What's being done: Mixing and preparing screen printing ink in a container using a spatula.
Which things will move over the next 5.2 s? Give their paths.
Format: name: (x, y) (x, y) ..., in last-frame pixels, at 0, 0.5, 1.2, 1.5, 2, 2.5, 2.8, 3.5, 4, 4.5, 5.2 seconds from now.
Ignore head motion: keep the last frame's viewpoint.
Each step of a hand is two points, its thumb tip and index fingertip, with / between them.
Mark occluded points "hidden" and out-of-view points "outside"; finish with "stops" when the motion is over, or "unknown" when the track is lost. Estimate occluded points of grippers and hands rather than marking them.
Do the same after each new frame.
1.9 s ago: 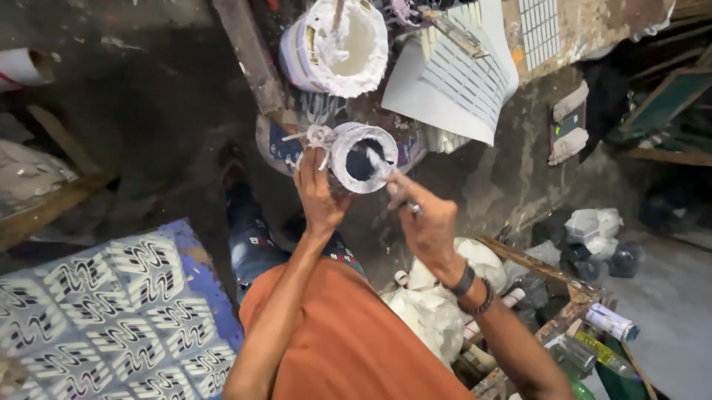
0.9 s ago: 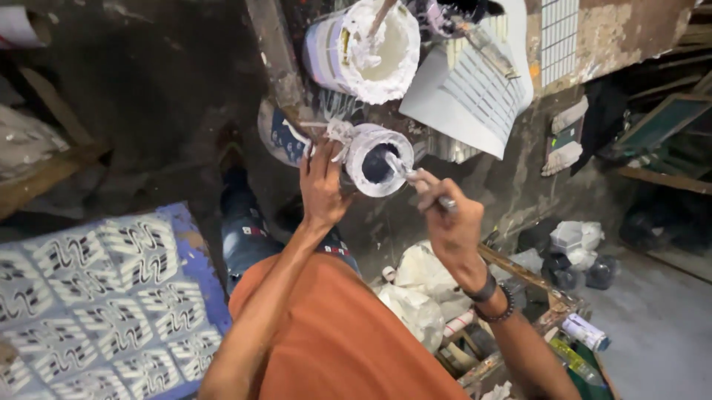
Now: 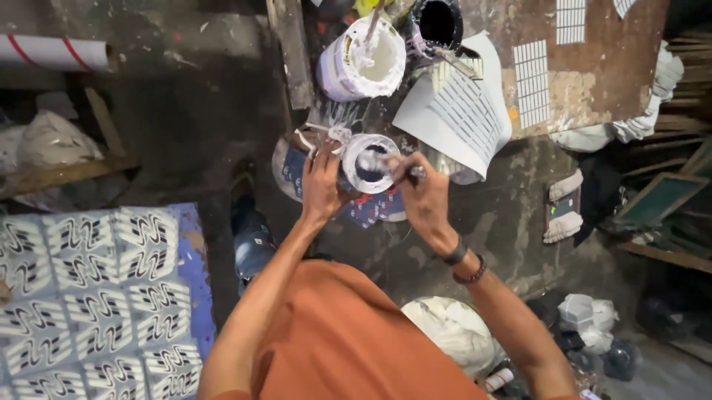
white-crusted mixing spatula: (388, 164) (397, 171) (392, 171) (396, 171) (390, 158) (403, 168) (390, 183) (397, 171) (391, 168) (393, 165) (396, 172)
left hand: (360, 198)/(341, 146) (357, 190)/(340, 142) (353, 190)/(340, 140) (352, 191)/(341, 139) (350, 189)/(341, 139) (349, 186)/(342, 137) stops
right hand: (398, 176)/(400, 178) (399, 177)/(403, 184) (403, 177)/(406, 182) (403, 176)/(407, 185) (399, 166)/(405, 175) (413, 177)/(416, 185) (412, 211)/(403, 210) (403, 180)/(404, 186) (405, 168)/(410, 176) (396, 171)/(399, 183) (400, 178)/(405, 188)

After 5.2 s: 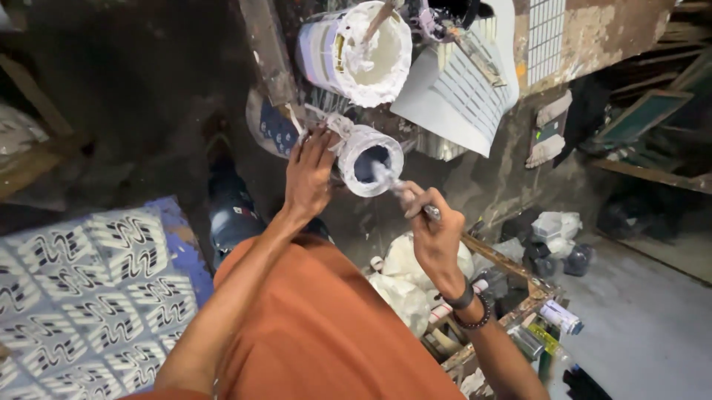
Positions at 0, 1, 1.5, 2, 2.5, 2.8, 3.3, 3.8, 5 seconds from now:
white-crusted mixing spatula: (402, 190) (396, 194) (406, 184) (396, 193) (406, 184) (406, 172) (399, 188) (405, 181) (436, 178)
right hand: (407, 198)/(413, 209) (407, 195)/(411, 206) (408, 194)/(413, 204) (409, 193)/(414, 205) (408, 193)/(414, 203) (413, 188)/(419, 195) (409, 189)/(415, 199) (409, 189)/(414, 199) (485, 188)/(497, 195)

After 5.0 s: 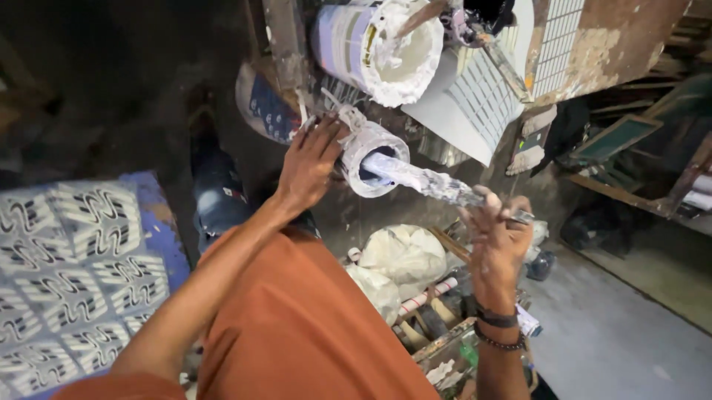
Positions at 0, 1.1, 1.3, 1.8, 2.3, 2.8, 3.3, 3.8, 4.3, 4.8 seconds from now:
white-crusted mixing spatula: (443, 187) (402, 198) (411, 189) (401, 199) (418, 186) (411, 188) (410, 190) (416, 176) (400, 195) (419, 182)
right hand: (492, 204)/(502, 212) (408, 211)/(410, 223) (410, 204)/(414, 216) (414, 205)/(419, 217) (418, 195)/(424, 207) (412, 199)/(420, 208) (419, 201)/(421, 210) (423, 195)/(428, 203) (417, 202)/(419, 212) (425, 191)/(428, 203)

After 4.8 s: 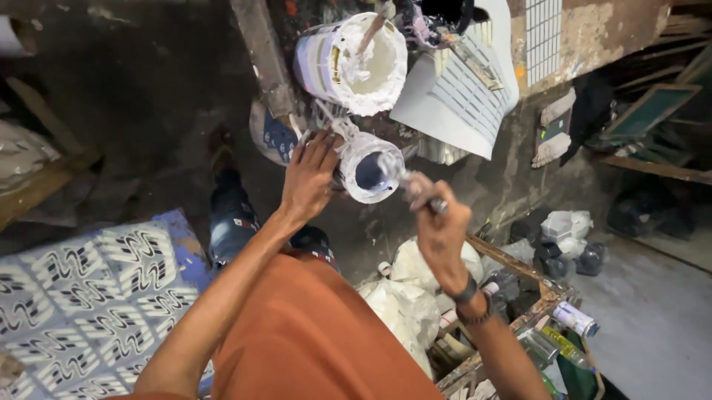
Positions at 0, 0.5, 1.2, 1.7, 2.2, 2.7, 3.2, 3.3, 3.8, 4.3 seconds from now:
ink-crusted can of dark blue-grey ink: (368, 168) (369, 166) (370, 168) (369, 167) (367, 169) (367, 168) (366, 168) (366, 168) (362, 173) (466, 272)
white-crusted mixing spatula: (407, 181) (407, 183) (405, 186) (403, 183) (392, 198) (444, 195) (434, 192) (424, 186) (426, 199) (513, 286)
left hand: (344, 194)/(340, 142) (342, 195)/(340, 142) (343, 192)/(340, 141) (341, 196)/(339, 141) (343, 195)/(339, 141) (341, 197)/(340, 140) (342, 199)/(341, 140) (344, 200)/(339, 139) (350, 201)/(349, 148) (454, 299)/(474, 257)
right hand: (415, 189)/(420, 200) (407, 196)/(414, 206) (413, 193)/(417, 201) (407, 201)/(411, 208) (408, 200)/(413, 210) (492, 207)/(503, 218) (474, 202)/(483, 212) (445, 194)/(450, 202) (435, 204)/(434, 191) (520, 293)/(520, 273)

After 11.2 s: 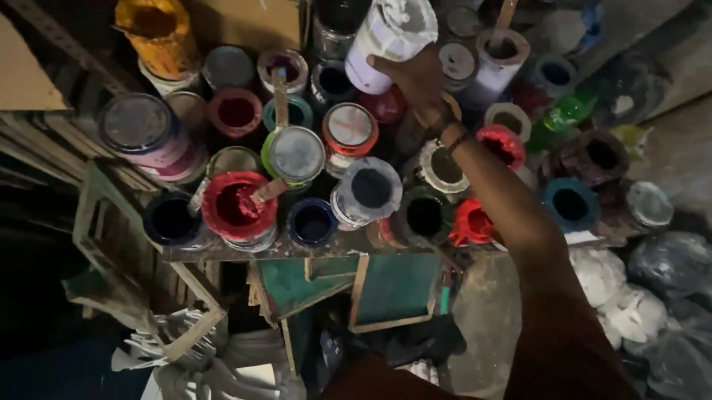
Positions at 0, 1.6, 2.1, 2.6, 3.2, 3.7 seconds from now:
ink-crusted can of dark blue-grey ink: hidden hidden hidden outside (211, 372) (219, 314)
white-crusted mixing spatula: hidden hidden hidden (224, 327) (232, 298) (240, 251)
tall white and lavender ink can: (389, 42) (324, 69) stops
wooden stick coated in red ink: (265, 194) (265, 194) (264, 196) (274, 183) (323, 164) (337, 149)
right hand: (371, 67)/(390, 32) (352, 159)/(354, 144) (272, 179)/(271, 178) (292, 155)/(290, 152) (383, 115)/(382, 123) (405, 112)/(404, 106)

